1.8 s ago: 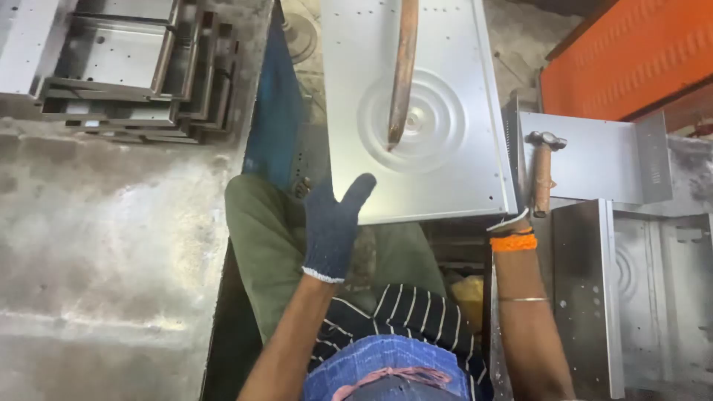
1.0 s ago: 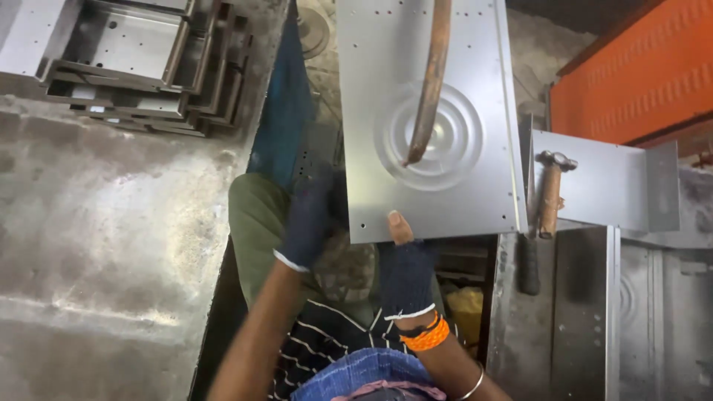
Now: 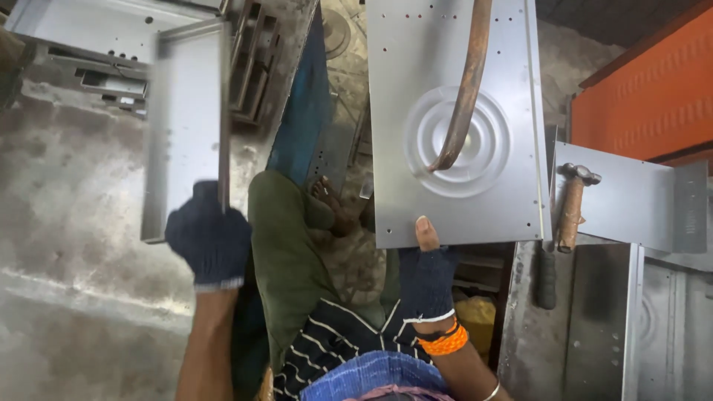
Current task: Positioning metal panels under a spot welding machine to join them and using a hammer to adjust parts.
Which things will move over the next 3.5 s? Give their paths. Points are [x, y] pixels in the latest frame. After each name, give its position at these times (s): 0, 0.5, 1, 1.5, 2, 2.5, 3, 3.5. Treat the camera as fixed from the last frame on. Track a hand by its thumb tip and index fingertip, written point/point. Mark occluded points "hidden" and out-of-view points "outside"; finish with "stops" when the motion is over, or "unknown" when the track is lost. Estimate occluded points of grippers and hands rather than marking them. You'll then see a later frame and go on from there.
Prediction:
narrow metal side panel with holes: [187, 131] [269, 203] [252, 207] [262, 203] [257, 203] [253, 222] [275, 160] [345, 194]
left hand: [215, 203]/[216, 187] [239, 252]/[229, 244] [232, 254]/[209, 245] [247, 233]/[218, 228] [257, 194]/[230, 212] [234, 195]/[277, 182] [296, 192]/[322, 197] [331, 183]/[344, 196]
right hand: [424, 223]/[422, 212] [427, 224]/[429, 211] [427, 222]/[427, 211] [428, 223]/[429, 212] [424, 224]/[433, 211] [426, 224]/[437, 206] [429, 228]/[437, 212] [423, 234]/[430, 216]

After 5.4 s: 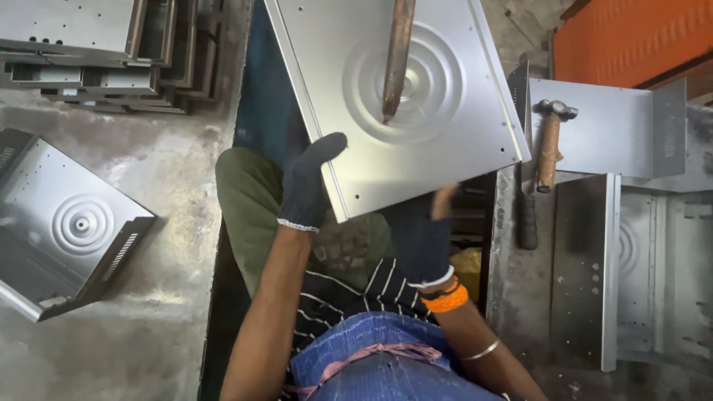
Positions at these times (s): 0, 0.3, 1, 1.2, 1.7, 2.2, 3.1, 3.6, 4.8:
large metal panel with embossed rings: [399, 78] [399, 83] [448, 35] [452, 32] [453, 36] [445, 49] [386, 70] [365, 63] [457, 59]
narrow metal side panel with holes: [303, 106] [304, 99] [351, 47] [356, 45] [357, 43] [351, 56] [325, 144] [317, 150] [454, 158]
left hand: [337, 143]/[319, 97] [329, 134]/[339, 101] [365, 65]/[347, 16] [368, 62]/[356, 16] [369, 63]/[350, 14] [376, 92]/[371, 53] [402, 171]/[326, 154] [315, 139]/[277, 124] [327, 113]/[324, 89]
right hand: [444, 186]/[415, 162] [454, 186]/[465, 153] [546, 95]/[520, 85] [543, 87]/[525, 78] [558, 78]/[529, 65] [556, 68]/[530, 69] [469, 153]/[458, 134] [472, 136]/[451, 119] [581, 86]/[565, 90]

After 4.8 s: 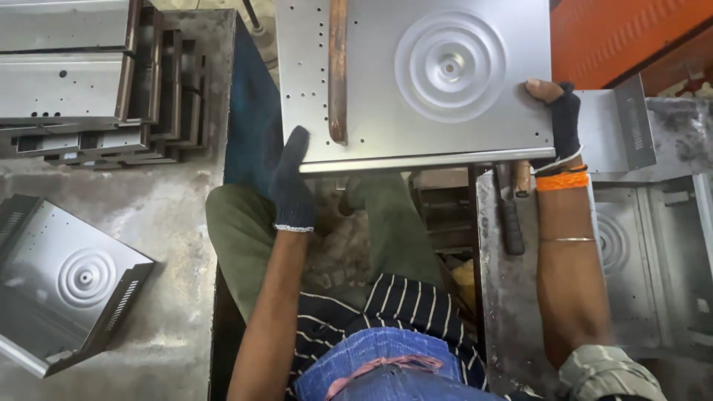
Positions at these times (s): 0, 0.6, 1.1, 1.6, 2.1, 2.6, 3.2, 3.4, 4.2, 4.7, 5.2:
large metal panel with embossed rings: [414, 72] [410, 73] [416, 69] [427, 68] [438, 74] [458, 66] [437, 71] [423, 67] [380, 68] [318, 78] [281, 82]
narrow metal side panel with holes: [426, 163] [418, 161] [423, 162] [436, 159] [450, 165] [468, 155] [447, 161] [439, 155] [385, 161] [322, 170] [286, 173]
left hand: [299, 135]/[295, 113] [290, 136]/[291, 114] [291, 135]/[294, 116] [310, 122]/[296, 93] [318, 130]/[303, 103] [391, 170]/[315, 99] [367, 177]/[309, 115] [355, 182]/[317, 138] [306, 176]/[250, 122] [253, 175]/[194, 120] [215, 185]/[166, 137]
right hand: [536, 84]/[522, 88] [529, 84]/[509, 77] [538, 85]/[524, 86] [553, 81]/[539, 79] [563, 78]/[551, 78] [586, 68]/[572, 69] [568, 66]/[550, 62] [555, 64]/[547, 73] [500, 86]/[489, 88] [445, 92]/[427, 80] [403, 93]/[386, 76]

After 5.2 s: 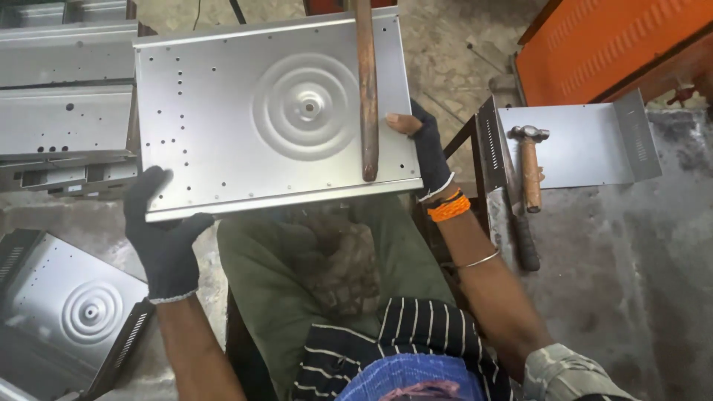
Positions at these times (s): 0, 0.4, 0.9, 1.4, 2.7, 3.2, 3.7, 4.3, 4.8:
large metal panel with embossed rings: [276, 114] [275, 108] [257, 108] [291, 109] [378, 173] [396, 169] [406, 168] [403, 168] [401, 165]
narrow metal side panel with holes: [285, 202] [291, 199] [264, 197] [304, 198] [303, 177] [329, 182] [337, 179] stops
left hand: [215, 218]/[166, 173] [219, 223]/[173, 185] [174, 202]/[147, 176] [171, 197]/[162, 164] [309, 124]/[311, 127] [315, 109]/[328, 126] [322, 110]/[336, 125] stops
right hand: [396, 117]/[378, 100] [395, 118]/[379, 96] [374, 114]/[364, 99] [402, 118]/[392, 106] [371, 135]/[390, 134] [378, 121]/[415, 139] [383, 123]/[421, 136] stops

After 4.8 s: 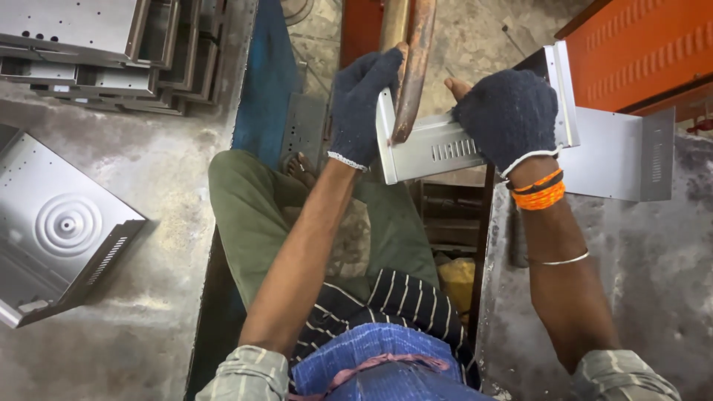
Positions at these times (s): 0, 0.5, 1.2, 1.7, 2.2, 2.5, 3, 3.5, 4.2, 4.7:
large metal panel with embossed rings: [455, 140] [453, 132] [446, 118] [446, 150] [383, 218] [398, 235] [332, 147] [331, 122] [337, 126] [340, 128]
narrow metal side panel with holes: [385, 139] [384, 129] [377, 116] [369, 142] [379, 194] [400, 213] [407, 170] [405, 148] [407, 150] [413, 149]
left hand: [394, 57]/[398, 79] [391, 43]/[393, 70] [381, 37]/[384, 67] [364, 62]/[381, 67] [260, 182]/[269, 173] [278, 177]/[281, 202] [376, 94]/[333, 119] [369, 61]/[331, 91] [367, 59]/[336, 95] [372, 59]/[342, 90]
right hand: [448, 85]/[475, 111] [448, 80]/[480, 107] [439, 67]/[472, 91] [441, 101]/[463, 116] [524, 161]/[521, 168] [489, 189]/[484, 175] [432, 92]/[414, 112] [430, 65]/[415, 89] [432, 69]/[419, 83] [435, 68]/[418, 77]

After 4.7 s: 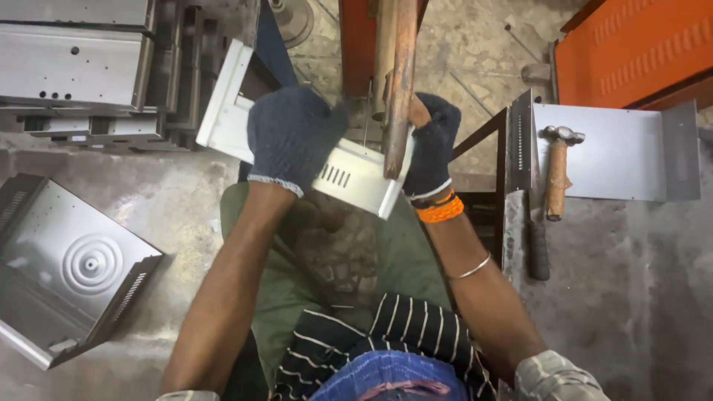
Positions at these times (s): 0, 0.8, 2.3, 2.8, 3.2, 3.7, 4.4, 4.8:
large metal panel with embossed rings: [323, 165] [332, 128] [323, 203] [458, 364] [688, 377] [678, 334] [691, 337] [691, 337]
narrow metal side panel with holes: [398, 178] [411, 133] [408, 201] [593, 388] outside [600, 325] [618, 326] [618, 326]
flat file with black handle: [537, 203] [537, 203] [537, 203] [537, 203] [537, 203] [537, 203] [536, 196] [464, 150]
left hand: [346, 97]/[320, 129] [353, 63]/[331, 89] [341, 120]/[316, 152] [489, 292]/[440, 304] outside [596, 327]/[594, 315] [411, 195]/[418, 199] [367, 76]/[385, 74]
right hand: [411, 97]/[397, 106] [424, 57]/[418, 73] [433, 110]/[409, 142] [595, 235]/[535, 263] outside [613, 264]/[625, 288] [533, 229]/[545, 230] [480, 246]/[466, 254]

